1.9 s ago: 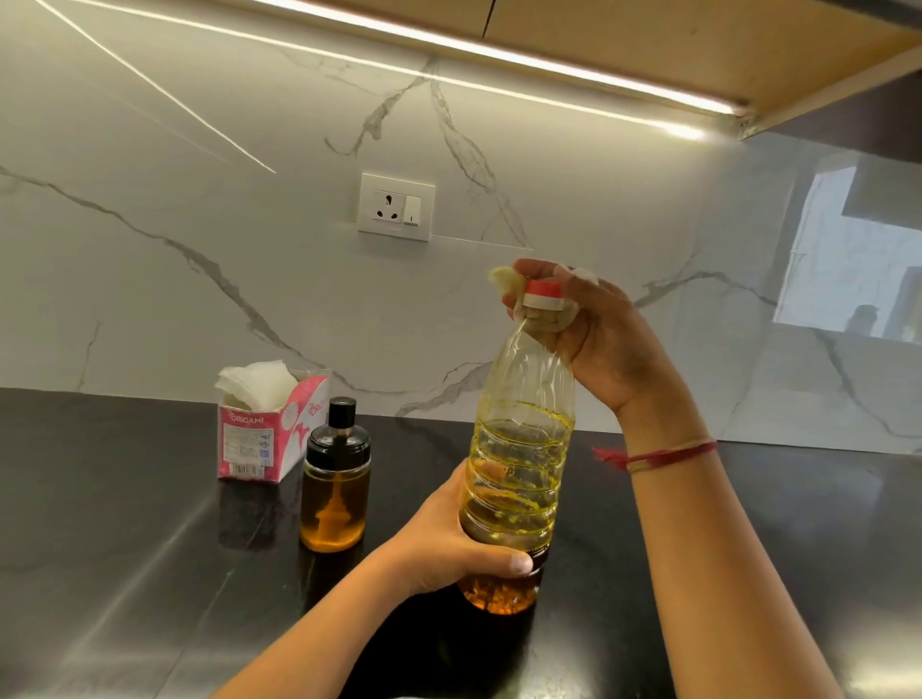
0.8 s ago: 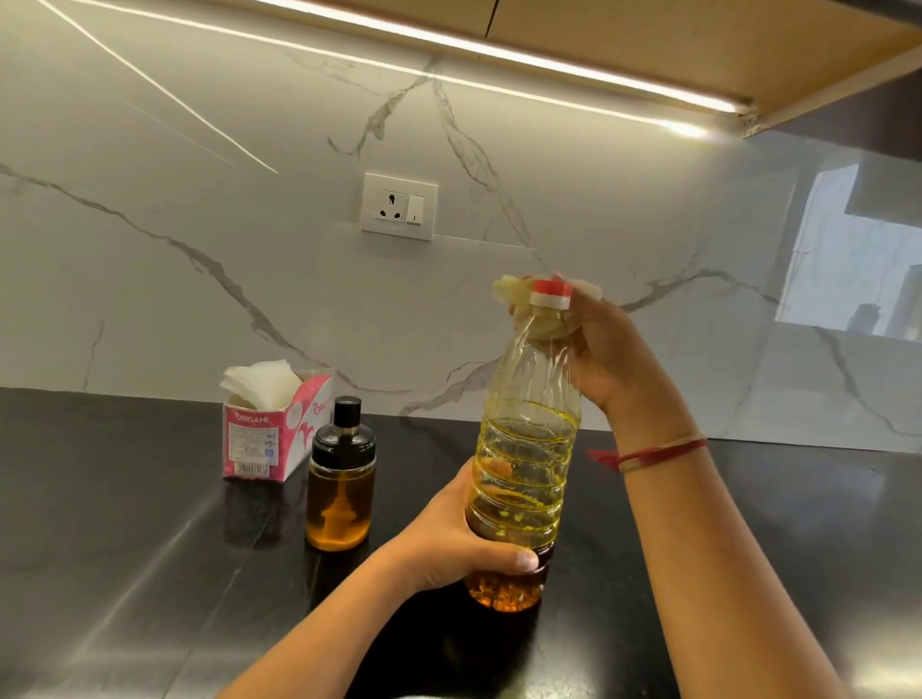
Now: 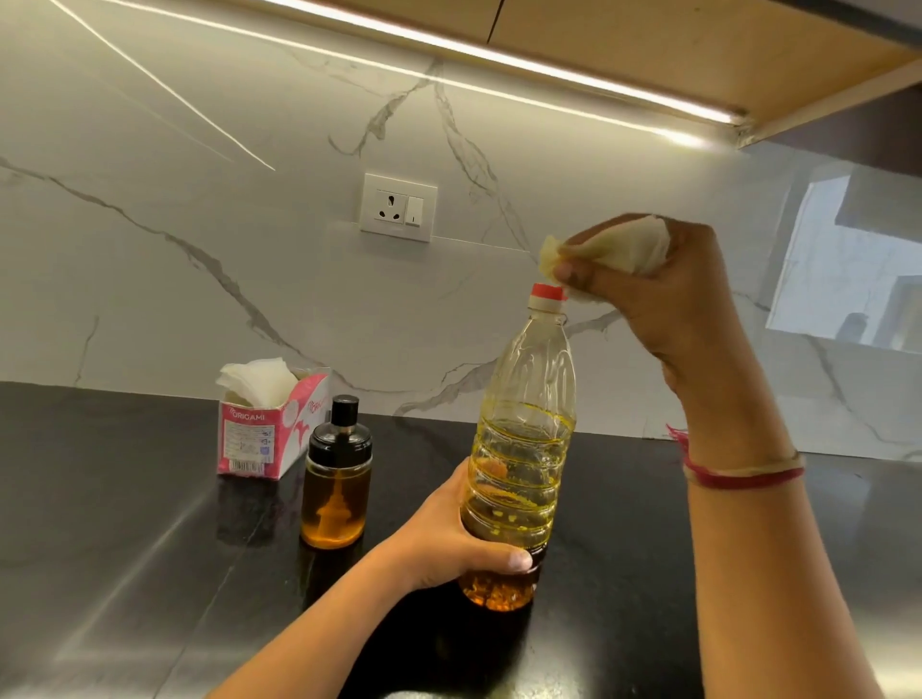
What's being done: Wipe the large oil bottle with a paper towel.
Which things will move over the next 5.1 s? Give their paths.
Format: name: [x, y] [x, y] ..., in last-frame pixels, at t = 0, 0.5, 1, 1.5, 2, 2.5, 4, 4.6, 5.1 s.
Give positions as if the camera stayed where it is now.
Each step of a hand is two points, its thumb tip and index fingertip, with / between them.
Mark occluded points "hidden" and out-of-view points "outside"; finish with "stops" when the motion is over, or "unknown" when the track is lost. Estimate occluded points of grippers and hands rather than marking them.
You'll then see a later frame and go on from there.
white paper towel: [608, 252] [563, 274] [598, 292] [556, 321] [529, 317] [547, 329] [516, 314] [508, 317] [491, 399]
right hand: [548, 263]/[564, 251] [517, 291]/[552, 254] [565, 299]/[567, 283] [567, 318]/[553, 319] [538, 317]/[515, 308] [540, 325]/[535, 324] [481, 401]/[515, 338] [503, 394]/[532, 327] [506, 492]/[512, 381]

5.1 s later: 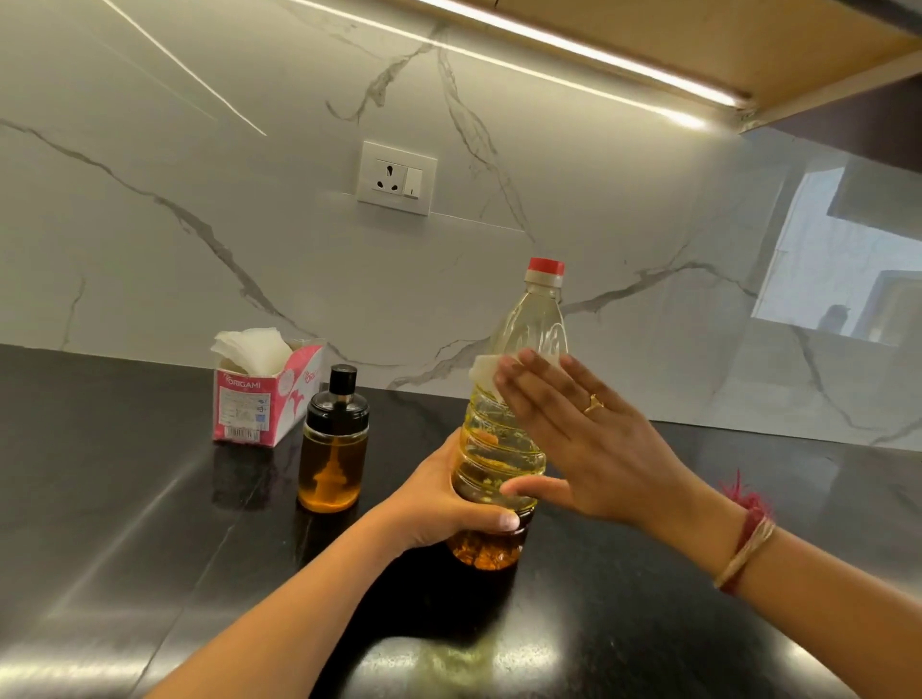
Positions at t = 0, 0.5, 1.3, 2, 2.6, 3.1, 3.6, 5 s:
white paper towel: [490, 372] [529, 305] [567, 317] [568, 387] [561, 383] [549, 367] [553, 323] [550, 356]
right hand: [502, 461]/[510, 355] [509, 415]/[538, 314] [516, 411]/[567, 320] [607, 369]/[538, 332] [601, 355]/[532, 350] [625, 320]/[524, 342] [647, 292]/[539, 309] [619, 320]/[527, 337]

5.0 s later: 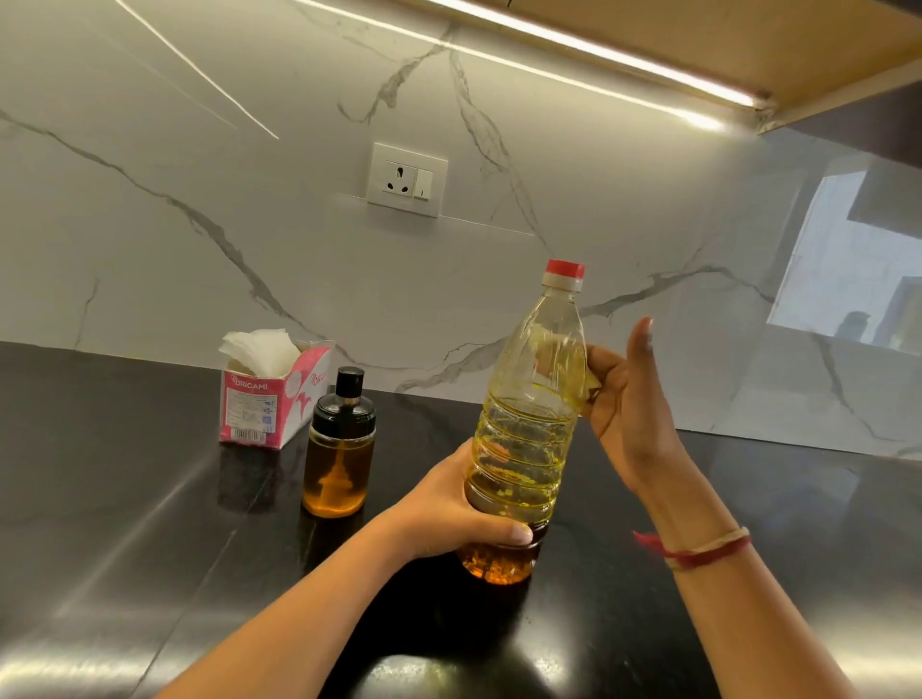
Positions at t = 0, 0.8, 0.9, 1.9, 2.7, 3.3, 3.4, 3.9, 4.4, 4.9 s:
white paper towel: [562, 360] [528, 356] [532, 325] [543, 311] [575, 384] [506, 333] [487, 363] [503, 377] [488, 363] [507, 372]
left hand: [535, 535]/[519, 449] [535, 533]/[519, 447] [535, 531]/[519, 447] [534, 532]/[519, 446] [532, 534]/[517, 444] [535, 534]/[525, 461] [530, 538]/[521, 471] [534, 532]/[520, 448] [531, 534]/[525, 455] [534, 533]/[519, 449]
right hand: [635, 324]/[538, 340] [628, 307]/[511, 337] [643, 283]/[520, 312] [642, 272]/[527, 300] [559, 390]/[551, 352] [461, 426]/[493, 344] [442, 464]/[461, 373] [452, 413]/[470, 319] [445, 472]/[452, 373] [461, 401]/[482, 308]

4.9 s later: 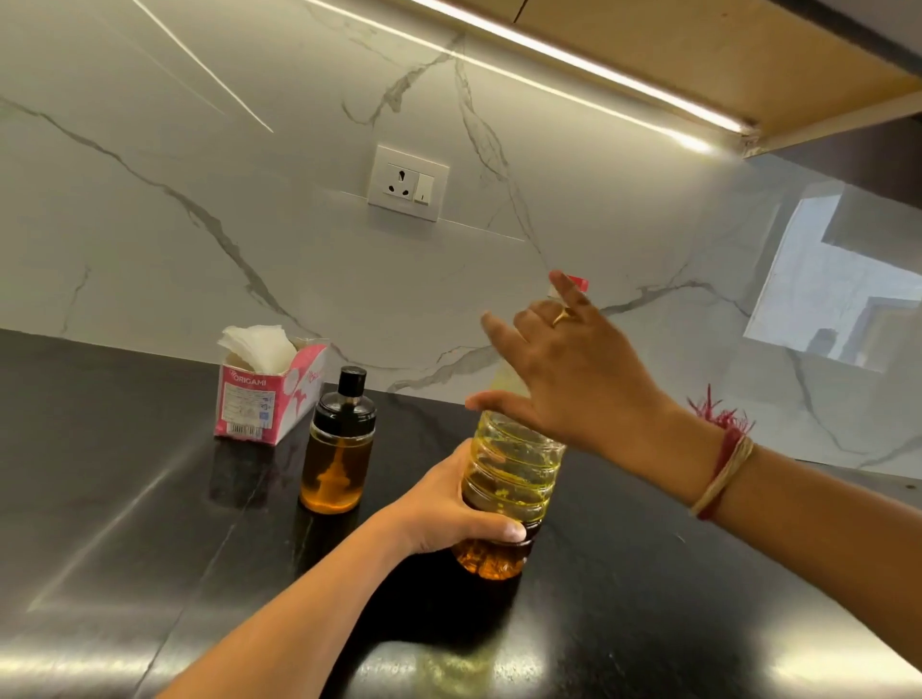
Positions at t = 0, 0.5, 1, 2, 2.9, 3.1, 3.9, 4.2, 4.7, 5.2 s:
white paper towel: [509, 378] [491, 372] [516, 317] [505, 375] [545, 329] [516, 373] [568, 374] [573, 357] [572, 437] [569, 432]
right hand: [466, 404]/[485, 316] [453, 462]/[459, 376] [495, 418]/[505, 328] [521, 476]/[513, 372] [527, 439]/[543, 337] [513, 480]/[519, 370] [526, 447]/[566, 356] [574, 384]/[565, 317] [613, 428]/[581, 374] [612, 408]/[577, 370]

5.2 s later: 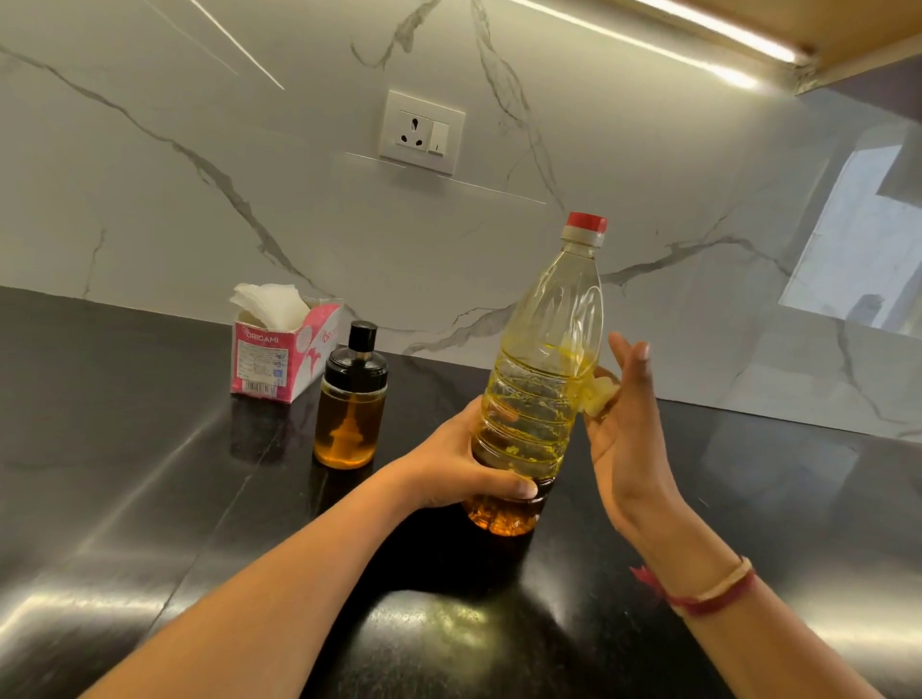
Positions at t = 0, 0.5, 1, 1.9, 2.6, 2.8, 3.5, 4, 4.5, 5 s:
white paper towel: [589, 386] [559, 363] [556, 354] [597, 368] [607, 374] [579, 367] [572, 362] [606, 373] [562, 355] [607, 376]
left hand: [530, 487]/[524, 406] [537, 491]/[527, 409] [535, 493]/[523, 410] [537, 496]/[523, 416] [541, 493]/[528, 416] [533, 493]/[526, 416] [537, 494]/[528, 422] stops
right hand: [638, 356]/[600, 322] [613, 323]/[552, 314] [589, 344]/[551, 330] [588, 376]/[590, 369] [665, 329]/[593, 333] [629, 337]/[557, 333] [640, 333]/[564, 332] [687, 332]/[584, 322] [633, 329]/[546, 321] [692, 333]/[589, 319]

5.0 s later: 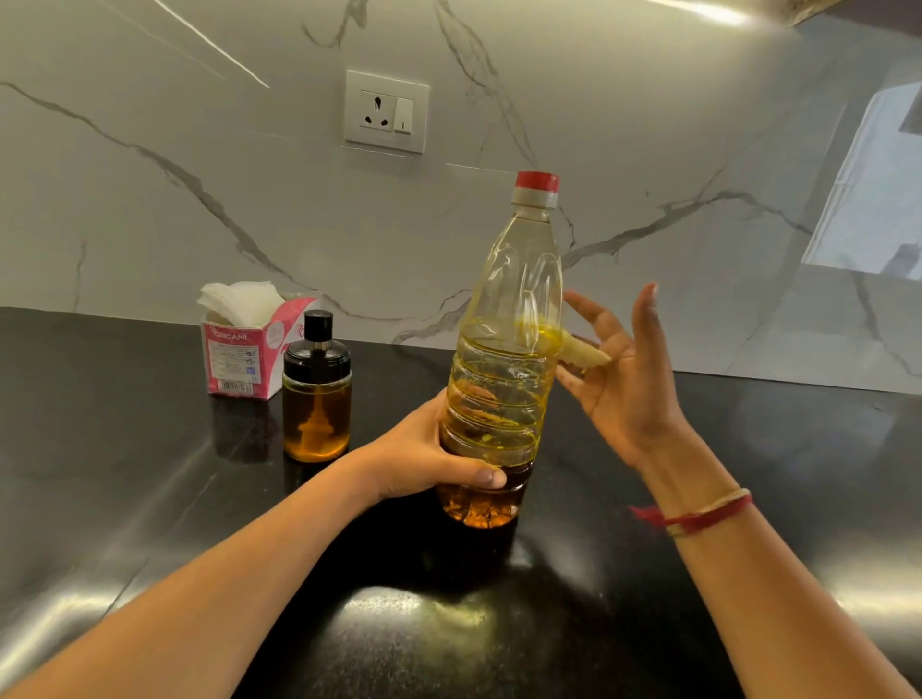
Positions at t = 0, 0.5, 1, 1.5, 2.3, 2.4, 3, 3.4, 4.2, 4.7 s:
white paper towel: [566, 347] [563, 357] [553, 365] [535, 406] [482, 350] [519, 370] [542, 364] [548, 370] [550, 371] [551, 389]
right hand: [639, 291]/[553, 288] [581, 335]/[564, 299] [574, 380]/[597, 298] [555, 391]/[565, 356] [462, 358]/[476, 347] [468, 354]/[491, 351] [498, 359]/[614, 280] [505, 364]/[536, 315] [556, 361]/[559, 354] [545, 339]/[566, 301]

